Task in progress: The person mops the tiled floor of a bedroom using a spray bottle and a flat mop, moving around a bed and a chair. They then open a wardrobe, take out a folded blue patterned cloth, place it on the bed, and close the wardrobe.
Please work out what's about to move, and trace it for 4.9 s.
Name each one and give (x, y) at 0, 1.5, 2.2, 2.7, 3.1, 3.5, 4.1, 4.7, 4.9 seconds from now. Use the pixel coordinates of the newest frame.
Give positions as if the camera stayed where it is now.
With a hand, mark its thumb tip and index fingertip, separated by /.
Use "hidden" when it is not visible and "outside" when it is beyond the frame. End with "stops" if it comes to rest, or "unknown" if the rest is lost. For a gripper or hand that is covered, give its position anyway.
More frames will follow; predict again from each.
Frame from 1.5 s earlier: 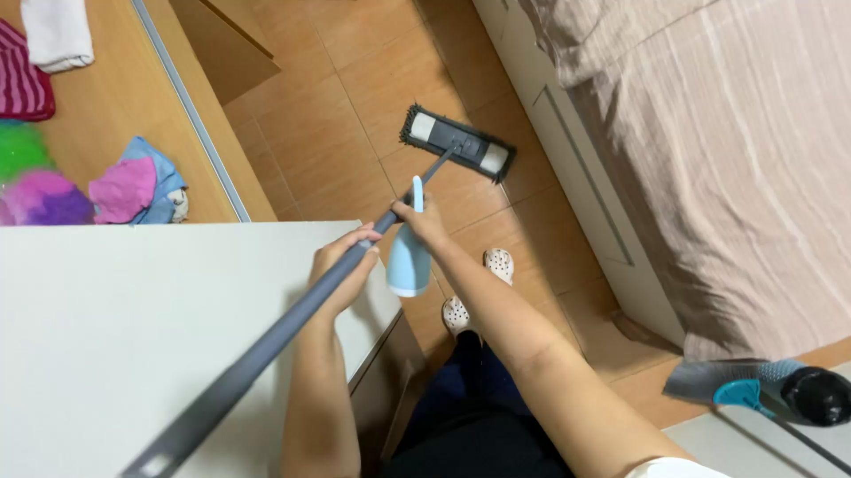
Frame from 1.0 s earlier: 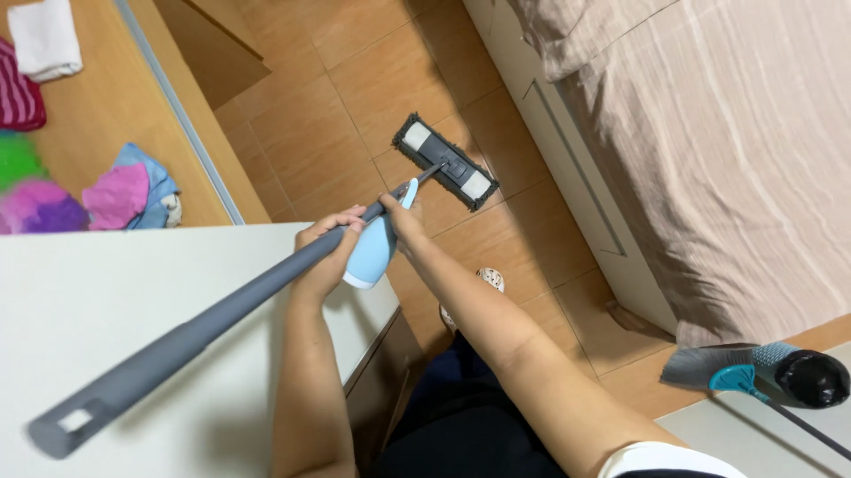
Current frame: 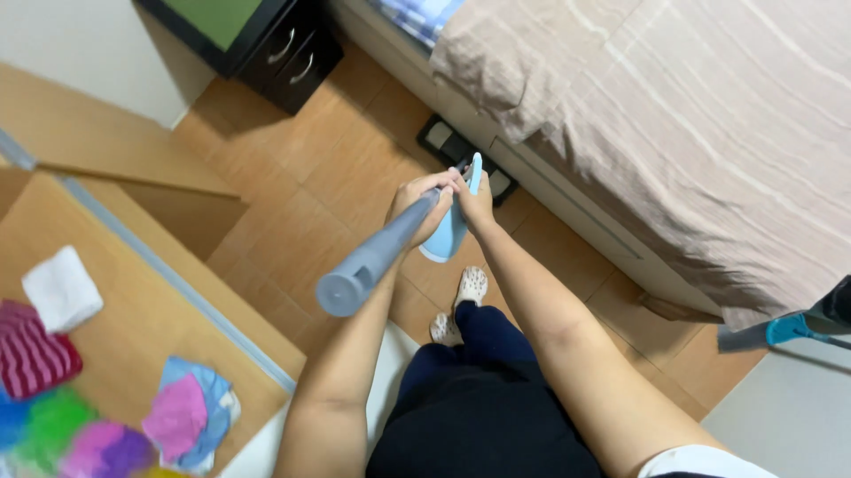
gray flat mop: (432, 198) (365, 177) (410, 145) (384, 136) (365, 144) (408, 221) (388, 256) (305, 150) (323, 172)
light blue spray bottle: (448, 228) (356, 212) (389, 161) (363, 159) (325, 130) (386, 221) (374, 258) (295, 152) (308, 177)
left hand: (449, 190)/(454, 186) (300, 167)/(306, 165) (379, 123)/(387, 126) (341, 100)/(343, 104) (304, 79)/(308, 84) (374, 193)/(379, 197) (352, 249)/(359, 246) (242, 125)/(248, 121) (270, 150)/(277, 148)
right hand: (454, 171)/(463, 169) (394, 184)/(388, 184) (427, 162)/(426, 175) (406, 154)/(411, 174) (368, 141)/(370, 159) (425, 233)/(415, 241) (409, 270)/(406, 287) (338, 174)/(343, 193) (353, 189)/(357, 211)

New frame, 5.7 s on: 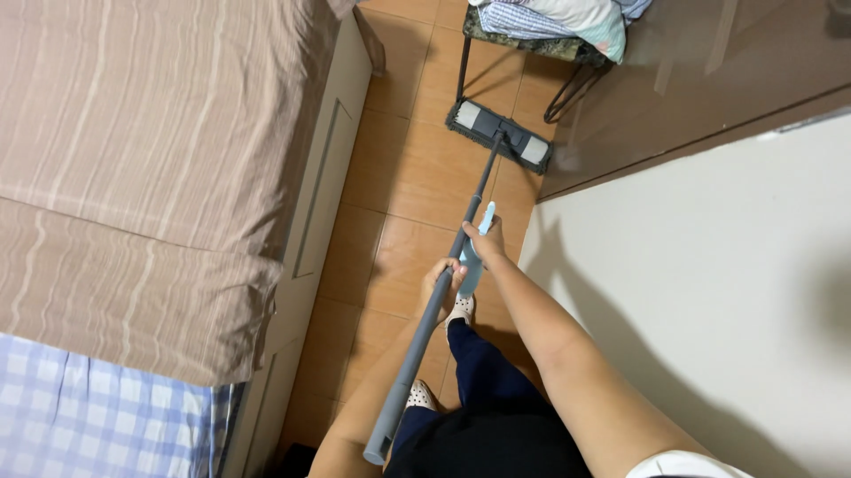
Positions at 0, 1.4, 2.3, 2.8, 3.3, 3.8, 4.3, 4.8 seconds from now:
gray flat mop: (460, 240) (296, 367) (335, 146) (310, 223) (357, 270) (447, 178) (473, 156) (475, 160)
light blue spray bottle: (472, 264) (330, 375) (359, 195) (332, 257) (369, 297) (450, 220) (482, 193) (485, 195)
left hand: (464, 269)/(459, 273) (267, 418)/(269, 413) (326, 176)/(328, 173) (287, 246)/(289, 246) (336, 300)/(338, 294) (435, 227)/(437, 222) (470, 184)/(472, 180) (476, 179)/(478, 175)
right hand: (463, 221)/(485, 211) (308, 336)/(327, 316) (339, 155)/(352, 141) (322, 212)/(337, 208) (370, 253)/(376, 253) (444, 187)/(456, 183) (474, 166)/(488, 160) (487, 170)/(501, 160)

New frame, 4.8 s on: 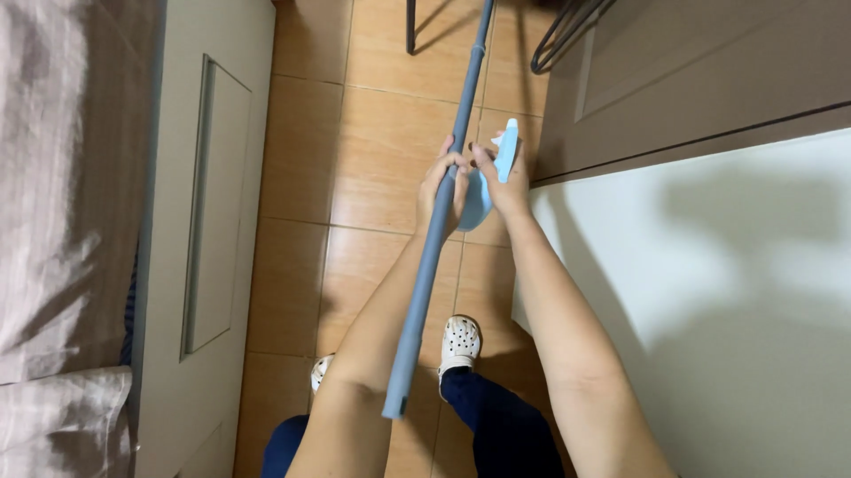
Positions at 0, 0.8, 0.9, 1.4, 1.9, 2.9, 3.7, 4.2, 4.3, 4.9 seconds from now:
gray flat mop: (459, 137) (431, 206) (421, 225) (150, 239) outside outside outside outside outside hidden
light blue spray bottle: (477, 195) (451, 258) (443, 276) (330, 349) outside (127, 197) outside outside outside outside
left hand: (463, 171)/(466, 165) (426, 279)/(429, 270) (412, 304)/(418, 292) (117, 292)/(129, 286) outside outside outside unknown
right hand: (478, 152)/(498, 133) (440, 197)/(453, 183) (428, 213)/(440, 198) (302, 264)/(328, 243) (107, 406)/(149, 376) (39, 63)/(101, 53) outside outside outside outside

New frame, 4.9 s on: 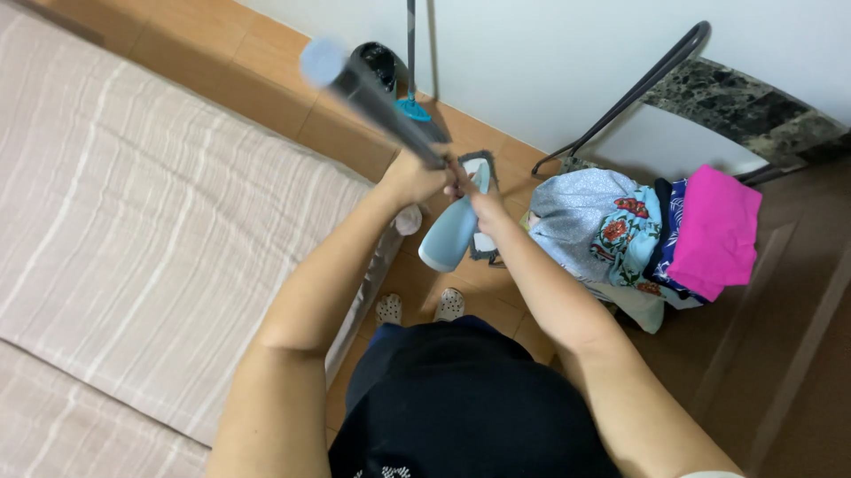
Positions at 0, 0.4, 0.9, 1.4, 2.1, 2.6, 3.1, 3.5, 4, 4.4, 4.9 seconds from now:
gray flat mop: (432, 158) (478, 126) (382, 38) (308, 13) (293, 11) (299, 21) outside outside outside outside outside
light blue spray bottle: (451, 231) (475, 217) (401, 139) (329, 77) (338, 36) (351, 43) (332, 29) outside (229, 4) (256, 19) (293, 51)
left hand: (452, 176)/(455, 173) (483, 138)/(472, 139) (375, 46)/(372, 39) (297, 2)/outside outside (325, 11)/(316, 4) outside outside outside outside outside
right hand: (459, 171)/(460, 178) (467, 154)/(468, 161) (380, 75)/(381, 87) (294, 13)/(299, 17) (288, 13)/(295, 31) (306, 28)/(309, 28) (279, 16)/(283, 14) outside outside outside (272, 28)/(274, 28)

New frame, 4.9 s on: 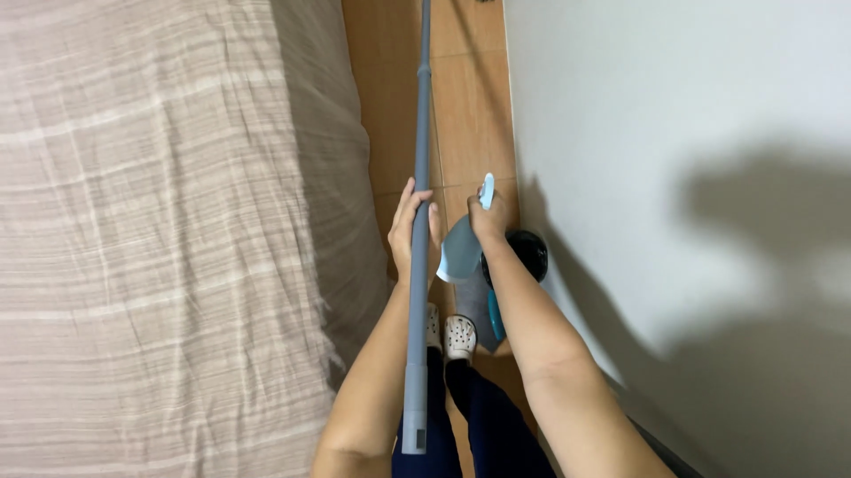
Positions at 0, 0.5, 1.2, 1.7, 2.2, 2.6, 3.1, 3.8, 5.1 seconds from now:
gray flat mop: (423, 159) (390, 306) (391, 471) (420, 369) (434, 397) (443, 243) outside outside outside
light blue spray bottle: (461, 244) (460, 309) (424, 442) (458, 369) (465, 351) (481, 239) outside outside outside
left hand: (432, 208)/(426, 197) (393, 380)/(391, 370) outside (426, 476)/(423, 454) outside (474, 323)/(466, 304) outside outside outside
right hand: (473, 201)/(476, 199) (453, 266)/(468, 240) (406, 402)/(419, 376) (431, 359)/(445, 340) (437, 329)/(438, 331) (453, 223)/(453, 230) outside outside outside

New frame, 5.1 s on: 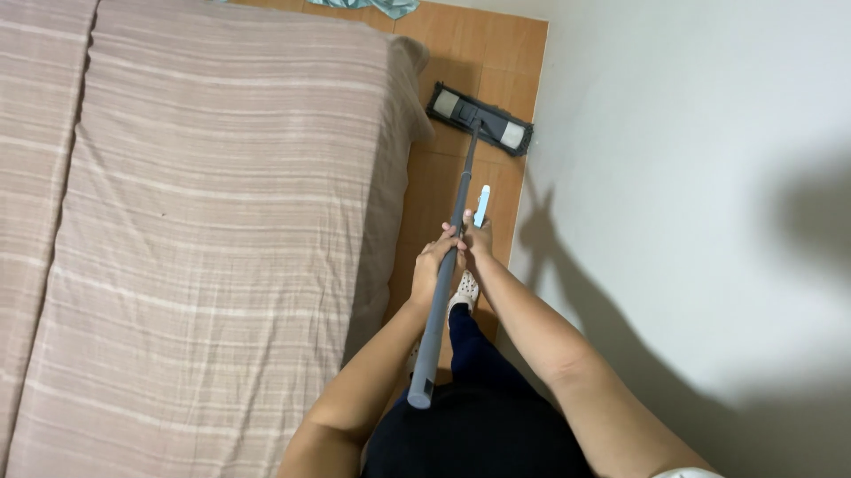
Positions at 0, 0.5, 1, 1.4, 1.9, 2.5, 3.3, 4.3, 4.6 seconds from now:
gray flat mop: (457, 215) (445, 244) (495, 152) (499, 68) outside outside outside outside outside
light blue spray bottle: (480, 216) (466, 241) (509, 166) (517, 86) (488, 12) outside outside outside outside
left hand: (462, 254)/(462, 244) (450, 294)/(451, 288) (509, 180)/(508, 177) (510, 86)/(509, 84) outside outside outside outside outside
right hand: (467, 205)/(467, 213) (455, 237)/(458, 239) (500, 161)/(497, 167) (503, 88)/(508, 86) (479, 10)/(475, 22) outside outside outside outside

